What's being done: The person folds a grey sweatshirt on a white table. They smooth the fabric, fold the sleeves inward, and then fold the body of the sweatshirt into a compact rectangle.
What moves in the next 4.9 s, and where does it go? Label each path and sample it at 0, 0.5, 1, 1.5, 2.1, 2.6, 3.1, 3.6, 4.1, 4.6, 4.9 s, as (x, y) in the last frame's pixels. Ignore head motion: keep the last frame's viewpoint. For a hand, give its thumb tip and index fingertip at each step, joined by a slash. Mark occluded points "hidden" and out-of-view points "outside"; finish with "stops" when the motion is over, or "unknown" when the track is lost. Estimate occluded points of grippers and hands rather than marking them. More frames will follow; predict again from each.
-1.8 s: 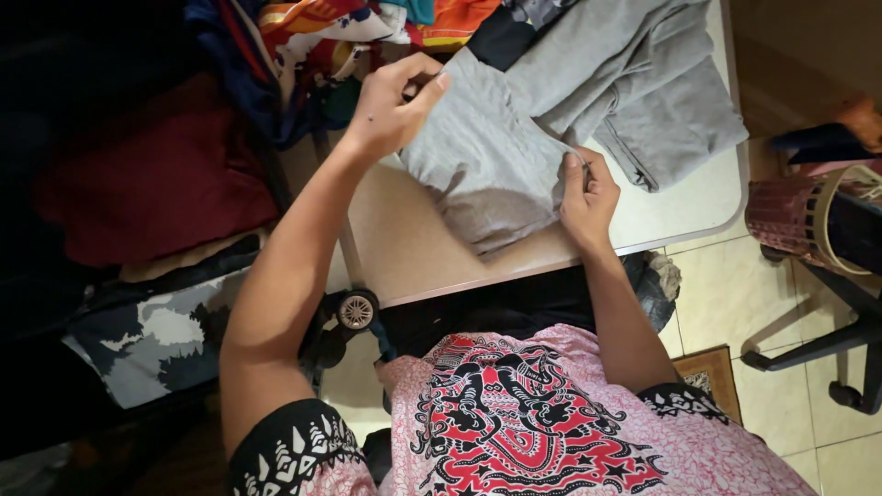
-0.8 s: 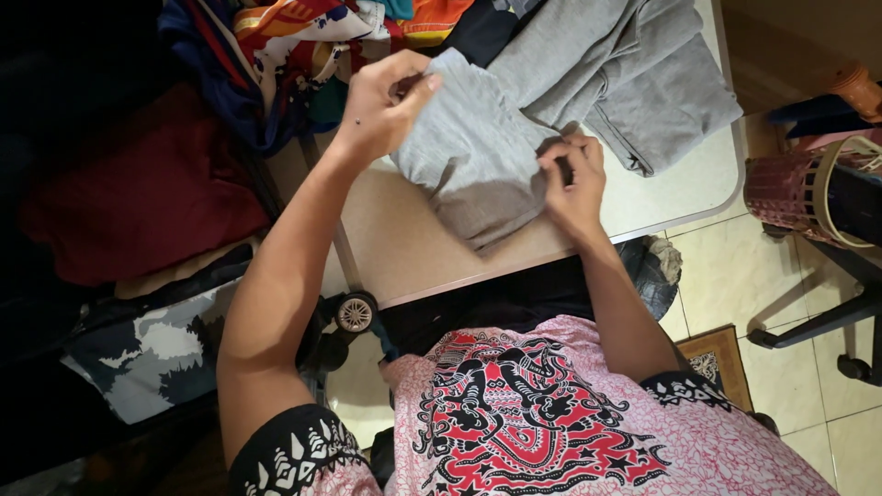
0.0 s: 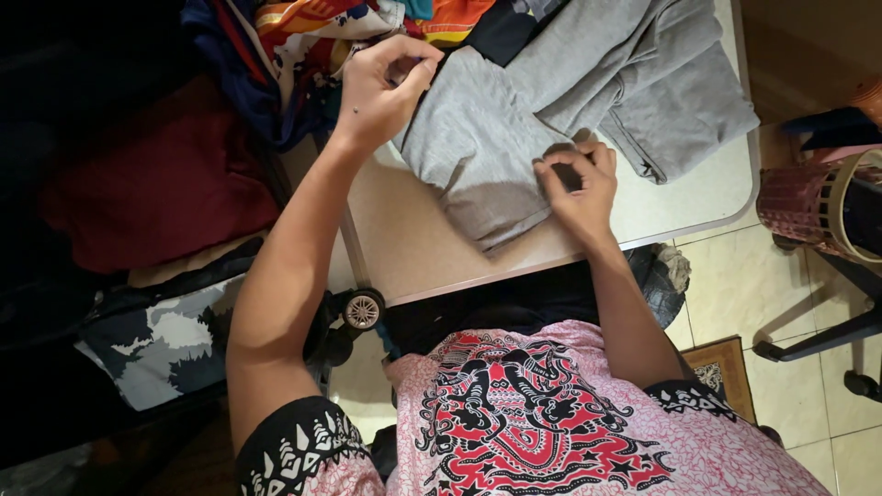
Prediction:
grey sweatshirt: (554, 110) (557, 110) (560, 109) (563, 109) (566, 109) (570, 106) (564, 114) (569, 114) (573, 111) (573, 115) (582, 112)
left hand: (431, 62)/(435, 56) (441, 81)/(423, 83) (450, 102)/(430, 93) (459, 96)/(443, 80) (450, 82)/(443, 76) (418, 146)/(407, 105) (458, 130)/(449, 108) (487, 101)/(479, 71) (477, 47)/(474, 36) (479, 68)/(453, 64) (468, 139)/(456, 102)
right hand: (542, 169)/(551, 162) (573, 158)/(575, 156) (577, 157)/(577, 157) (579, 154)/(582, 152) (580, 160)/(589, 144) (570, 164)/(589, 133) (566, 163)/(577, 137) (569, 163)/(577, 139) (576, 164)/(585, 141) (586, 156)/(603, 137) (628, 166)/(650, 145)

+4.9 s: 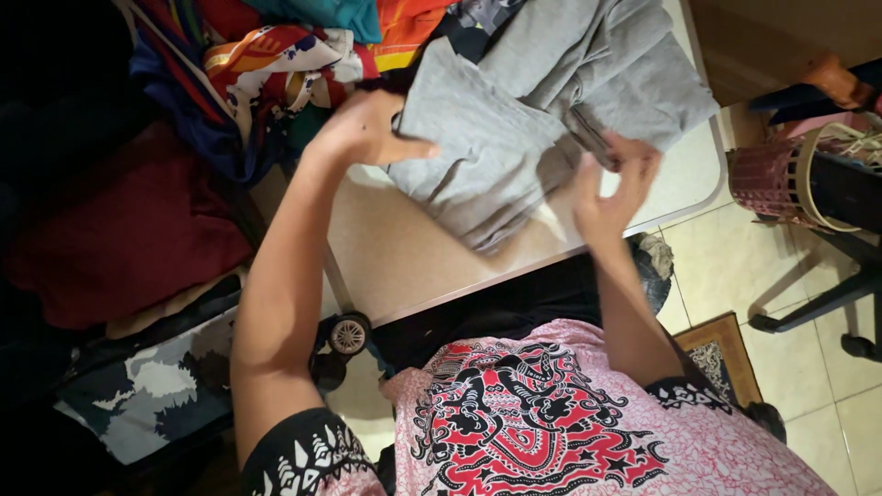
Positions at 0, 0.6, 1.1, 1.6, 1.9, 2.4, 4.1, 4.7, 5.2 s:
grey sweatshirt: (537, 113) (536, 118) (513, 121) (514, 127) (491, 127) (501, 115) (532, 95) (530, 112) (522, 112)
left hand: (431, 152)/(416, 118) (422, 144)/(424, 119) (381, 140)/(379, 97) (495, 192)/(472, 166) (477, 217)/(474, 211) (472, 217)/(466, 217) (472, 127)/(496, 68) (472, 137)/(487, 93) (476, 146)/(471, 89)
right hand: (590, 159)/(607, 137) (619, 179)/(614, 145) (622, 205)/(613, 188) (547, 200)/(556, 182) (502, 167)/(515, 136) (454, 159)/(474, 131) outside (543, 127)/(504, 96) (557, 88)/(581, 37)

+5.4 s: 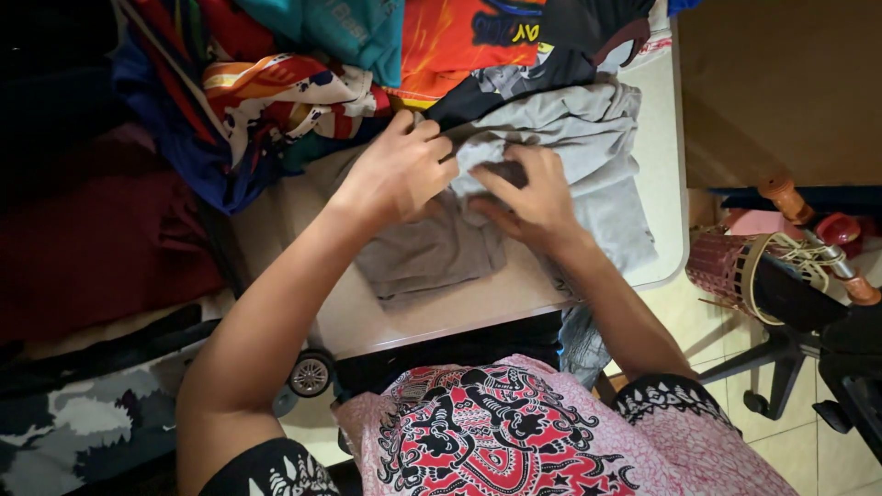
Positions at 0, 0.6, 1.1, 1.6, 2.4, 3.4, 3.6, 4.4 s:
grey sweatshirt: (503, 186) (508, 181) (509, 193) (502, 187) (502, 189) (498, 170) (495, 164) (499, 172)
left hand: (426, 199)/(440, 179) (437, 194)/(449, 184) (460, 169)/(471, 158) (469, 197)/(474, 174) (467, 204)/(478, 176) (466, 202)/(478, 170) (468, 201)/(479, 172) (463, 166)/(470, 155)
right hand: (478, 204)/(478, 170) (458, 236)/(461, 190) (488, 214)/(508, 182) (608, 231)/(647, 210) (612, 232)/(619, 227) (601, 227)/(649, 187) (584, 161)/(644, 119) (500, 183)/(516, 142)

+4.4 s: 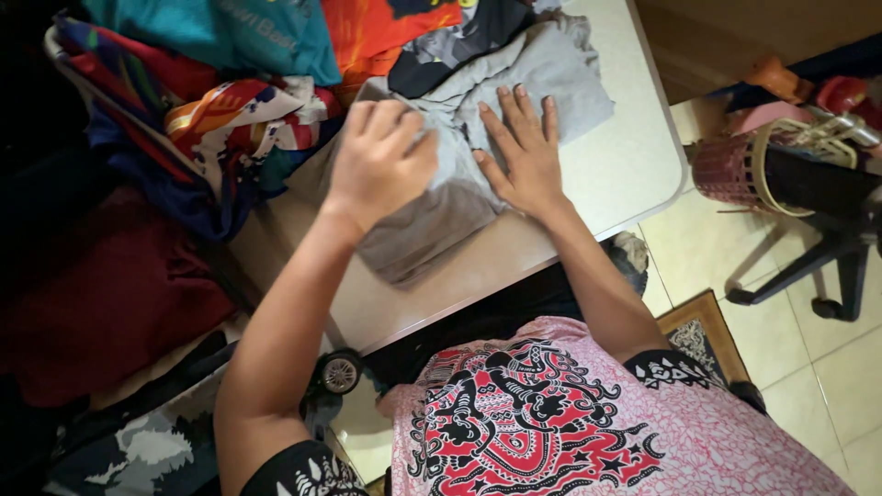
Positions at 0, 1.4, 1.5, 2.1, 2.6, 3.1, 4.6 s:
grey sweatshirt: (469, 145) (459, 163) (461, 166) (459, 145) (459, 146) (466, 137) (461, 178)
left hand: (426, 149)/(430, 136) (365, 187)/(349, 144) (367, 196)/(338, 171) (379, 159)/(376, 144) (362, 150)/(385, 151) (379, 159)/(402, 138) (425, 155)/(422, 125)
right hand: (477, 154)/(482, 107) (496, 153)/(493, 118) (494, 168)/(487, 141) (380, 289)/(405, 237) (432, 258)/(395, 248) (430, 233)/(450, 234) (527, 185)/(540, 171)

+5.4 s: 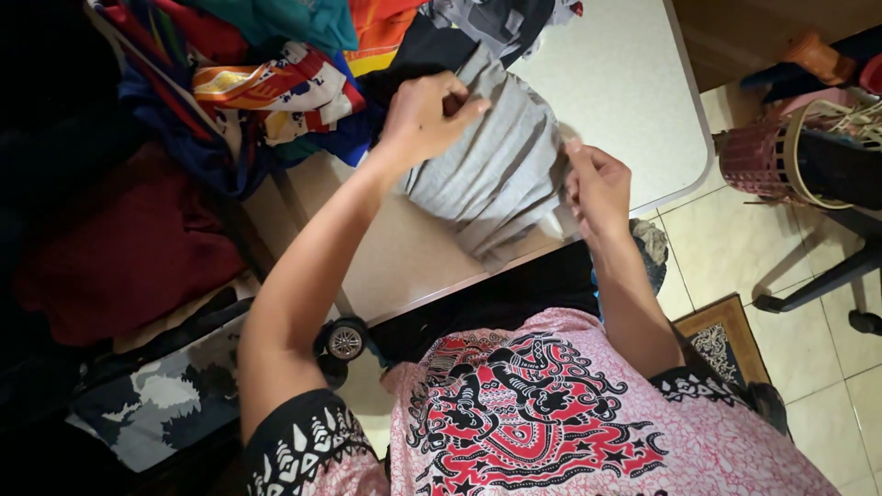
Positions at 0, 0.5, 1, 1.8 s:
grey sweatshirt: (489, 163) (489, 151) (484, 152) (483, 144)
left hand: (486, 108)/(463, 101) (475, 89)/(460, 86) (471, 66)/(468, 75) (464, 91)/(433, 76)
right hand: (568, 148)/(561, 156) (587, 147)/(578, 157) (568, 131)/(562, 156) (571, 160)/(565, 164)

